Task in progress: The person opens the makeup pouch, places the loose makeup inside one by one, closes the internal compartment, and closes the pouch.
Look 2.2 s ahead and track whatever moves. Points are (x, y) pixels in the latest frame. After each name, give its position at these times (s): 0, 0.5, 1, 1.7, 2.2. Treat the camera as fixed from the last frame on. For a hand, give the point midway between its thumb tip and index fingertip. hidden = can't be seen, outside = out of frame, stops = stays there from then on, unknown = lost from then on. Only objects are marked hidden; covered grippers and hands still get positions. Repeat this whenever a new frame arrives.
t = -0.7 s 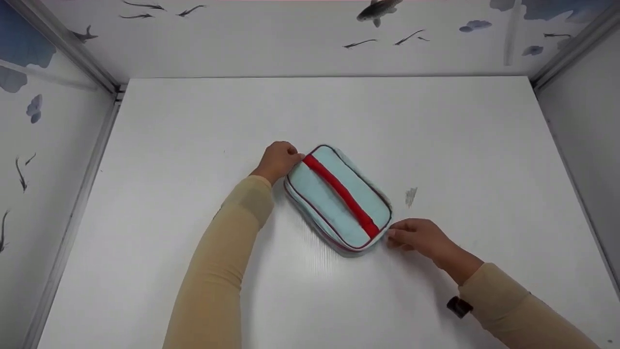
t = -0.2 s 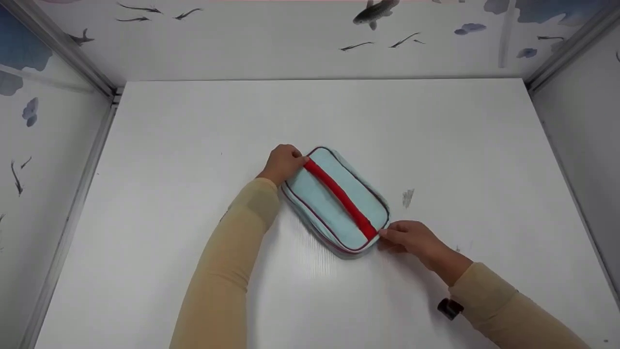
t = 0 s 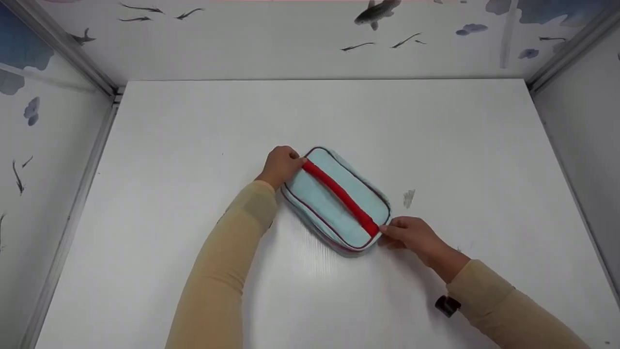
left hand: (307, 162) (294, 170) (288, 183) stops
right hand: (383, 232) (385, 213) (389, 192) (387, 178) (385, 180)

